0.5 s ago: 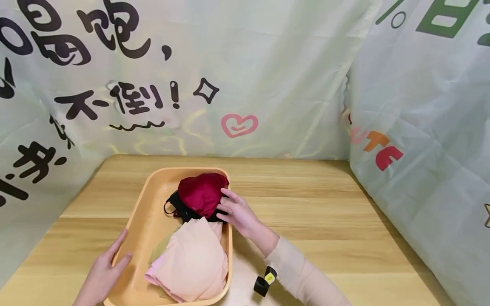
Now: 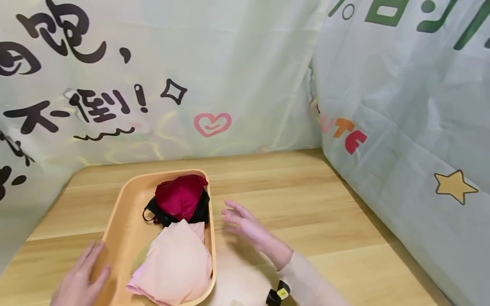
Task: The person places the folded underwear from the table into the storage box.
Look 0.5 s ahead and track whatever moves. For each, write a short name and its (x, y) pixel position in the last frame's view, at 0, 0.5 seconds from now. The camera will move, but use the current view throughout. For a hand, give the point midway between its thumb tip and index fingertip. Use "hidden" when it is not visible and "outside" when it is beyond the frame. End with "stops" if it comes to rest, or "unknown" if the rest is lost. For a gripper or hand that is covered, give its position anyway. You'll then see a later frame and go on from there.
left hand: (108, 254) (124, 250)
right hand: (229, 210) (266, 219)

